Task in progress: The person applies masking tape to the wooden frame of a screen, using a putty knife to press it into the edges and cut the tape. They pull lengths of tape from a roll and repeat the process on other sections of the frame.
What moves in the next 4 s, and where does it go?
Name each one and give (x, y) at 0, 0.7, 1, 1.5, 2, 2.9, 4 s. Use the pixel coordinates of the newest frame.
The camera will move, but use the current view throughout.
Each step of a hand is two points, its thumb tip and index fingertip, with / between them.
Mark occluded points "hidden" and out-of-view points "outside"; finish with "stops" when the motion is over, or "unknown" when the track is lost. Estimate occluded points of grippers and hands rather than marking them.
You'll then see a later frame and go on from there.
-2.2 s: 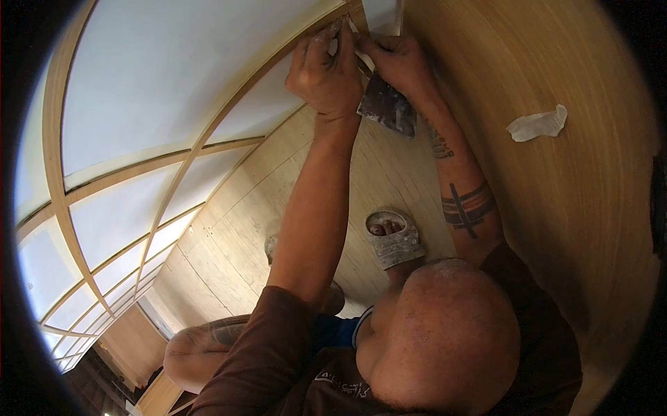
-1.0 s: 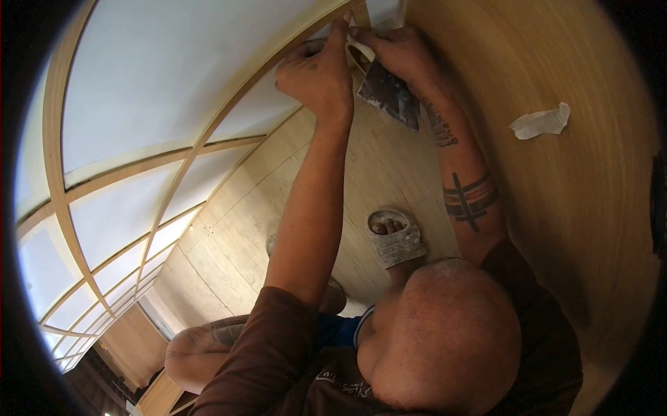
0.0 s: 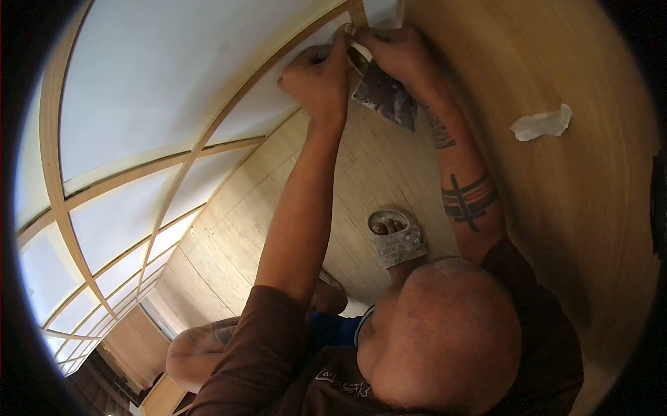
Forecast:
masking tape roll: (360, 56) (362, 61) (368, 70) (367, 73) (365, 70) stops
metal putty knife: (386, 97) (389, 128) (394, 140) (388, 108) (385, 105) stops
left hand: (346, 29)/(333, 51) (347, 25)/(329, 48) (347, 26)/(330, 49) (347, 31)/(330, 49) (352, 31)/(331, 48) (353, 43)/(334, 54) (354, 32)/(335, 47)
right hand: (352, 28)/(360, 34) (362, 60)/(364, 56) (378, 71)/(376, 74) (359, 53)/(372, 54) (358, 49)/(369, 38) (355, 47)/(367, 50) (357, 47)/(364, 41)

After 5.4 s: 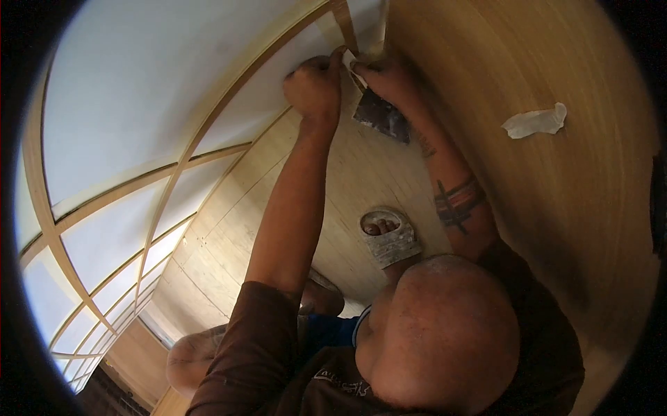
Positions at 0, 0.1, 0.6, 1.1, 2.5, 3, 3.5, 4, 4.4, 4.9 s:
masking tape roll: (356, 75) (357, 74) (356, 75) (361, 78) (362, 81) (363, 85) (366, 89) (366, 85) (367, 90) (373, 93)
metal putty knife: (382, 116) (382, 116) (380, 107) (394, 126) (390, 131) (390, 130) (392, 129) (388, 126) (387, 132) (328, 119)
left hand: (343, 47)/(326, 58) (345, 48)/(326, 58) (346, 57)/(327, 69) (342, 57)/(327, 69) (344, 57)/(328, 66) (343, 43)/(326, 52) (326, 21)/(322, 40) (341, 52)/(327, 72) (370, 98)/(368, 107) (319, 128)/(312, 114)
right hand: (351, 65)/(360, 59) (353, 66)/(366, 60) (345, 59)/(363, 60) (350, 70)/(360, 74) (358, 75)/(369, 76) (357, 77)/(373, 82) (359, 74)/(373, 78) (360, 66)/(373, 69) (365, 70)/(374, 85) (361, 70)/(373, 81)

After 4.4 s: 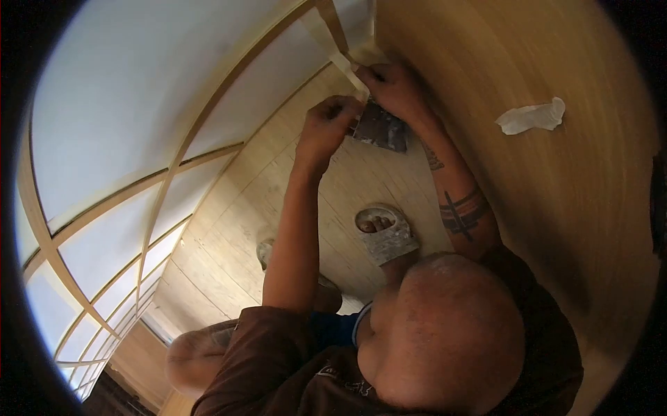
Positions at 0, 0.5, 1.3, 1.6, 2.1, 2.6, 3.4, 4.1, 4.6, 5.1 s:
metal putty knife: (379, 128) (318, 117) (312, 66) (312, 66) (317, 66) (323, 64) (324, 60) stops
left hand: (360, 95)/(359, 103) (309, 127)/(301, 113) (313, 76)/(312, 64) (313, 75)/(312, 57) (317, 78)/(317, 63) (313, 85)/(320, 67) (317, 80)/(330, 53) (320, 74)/(330, 54) (321, 78)/(324, 58) (319, 82)/(320, 66)
right hand: (355, 66)/(366, 80) (351, 66)/(364, 76) (349, 68)/(362, 79) (349, 67)/(360, 75) (347, 67)/(360, 75) (348, 67)/(359, 76) (348, 62)/(355, 67) (347, 83)/(353, 69) (353, 81)/(354, 65) (355, 79)/(356, 65)

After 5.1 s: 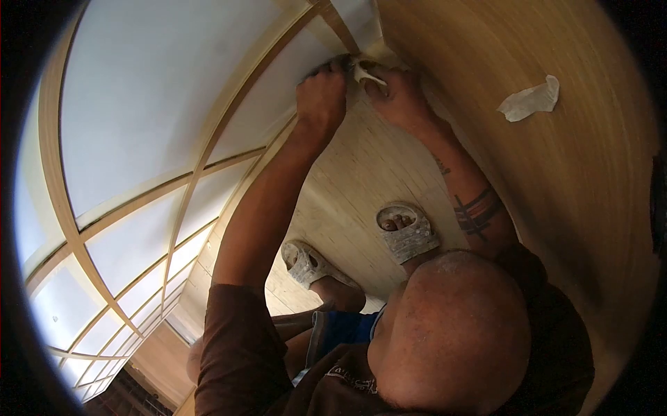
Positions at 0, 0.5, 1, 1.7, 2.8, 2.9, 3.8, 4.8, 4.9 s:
masking tape roll: (370, 79) (355, 158) (380, 127) (317, 160) (205, 275) (155, 317) (191, 306) (189, 330) (190, 331)
metal putty knife: (335, 63) (334, 65) (318, 166) (230, 278) (215, 335) (206, 348) (217, 347) (221, 364) (220, 363)
left hand: (332, 87)/(332, 71) (329, 84)/(330, 69) (308, 164)/(301, 151) (225, 288)/(216, 277) (169, 310)/(189, 297) (153, 337)/(172, 314) (217, 328)/(207, 321) (213, 349)/(208, 340) (211, 349)/(205, 339)
right hand: (365, 81)/(365, 67) (373, 171)/(358, 163) (395, 143)/(390, 133) (329, 180)/(327, 163) (238, 299)/(213, 282) (191, 331)/(167, 317) unknown

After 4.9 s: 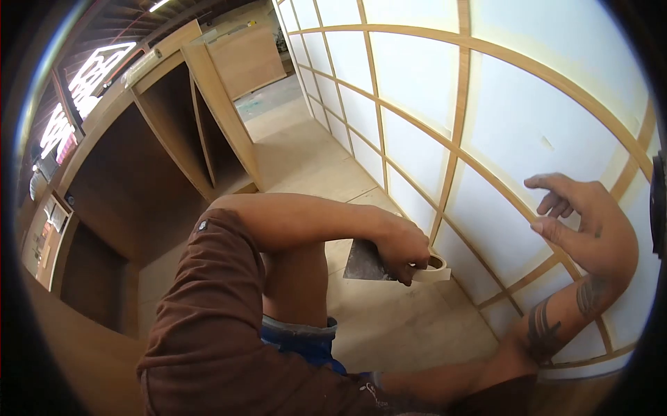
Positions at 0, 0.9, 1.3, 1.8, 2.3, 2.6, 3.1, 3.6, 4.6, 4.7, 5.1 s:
masking tape roll: (430, 266) (341, 178) (337, 141) (302, 139) (277, 108) (280, 66) (306, 87) (340, 121) (348, 149) (352, 147) (350, 139)
metal putty knife: (367, 262) (310, 201) (327, 167) (287, 165) (276, 133) (280, 88) (295, 106) (317, 135) (320, 156) (324, 157) (325, 152)
left hand: (407, 280)/(404, 265) (330, 193)/(327, 190) (339, 147)/(338, 152) (301, 147)/(302, 147) (284, 112)/(281, 117) (288, 69)/(287, 72) (310, 90)/(305, 97) (334, 130)/(338, 127) (337, 156)/(340, 158) (342, 156)/(346, 158) (345, 148)/(348, 148)
right hand: (545, 228)/(542, 185) (355, 129)/(349, 125) (315, 110)/(314, 108) (297, 116)/(304, 114) (307, 118)/(305, 122) (306, 130)/(308, 136) (326, 147)/(319, 143) (352, 130)/(355, 128) (345, 140)/(354, 145) (337, 136)/(345, 142) (374, 182)/(380, 191)

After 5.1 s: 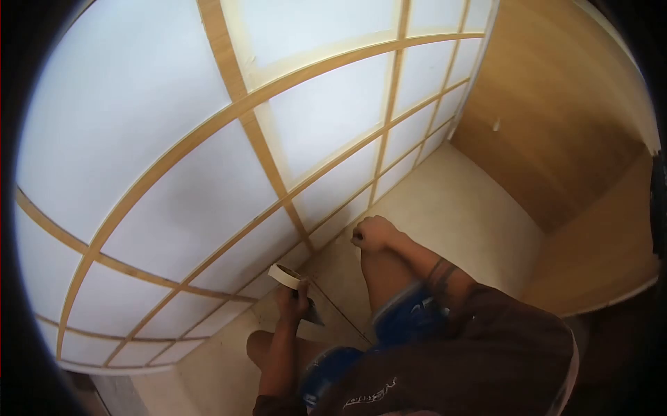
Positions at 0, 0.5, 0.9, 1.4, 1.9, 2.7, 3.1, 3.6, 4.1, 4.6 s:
masking tape roll: (288, 277) (249, 285) (276, 313) (253, 313) (255, 316) (263, 308) (261, 319) (255, 324) (252, 325) (220, 319)
metal putty knife: (311, 312) (288, 320) (318, 347) (292, 339) (296, 341) (300, 345) (299, 352) (294, 356) (294, 359) (275, 355)
left hand: (306, 280)/(303, 279) (264, 281)/(268, 282) (289, 309)/(298, 310) (258, 304)/(271, 307) (260, 308)/(272, 308) (278, 310)/(281, 310) (287, 321)/(281, 322) (284, 328)/(276, 326) (279, 328)/(273, 331) (243, 330)/(229, 323)
right hand: (354, 239)/(359, 235) (319, 247)/(320, 246) (322, 249)/(319, 245) (303, 185)/(293, 179) (358, 141)/(350, 139) (272, 288)/(265, 280) (244, 309)/(243, 303) (240, 319)/(232, 311) (236, 316)/(235, 313) (211, 303)/(208, 303)

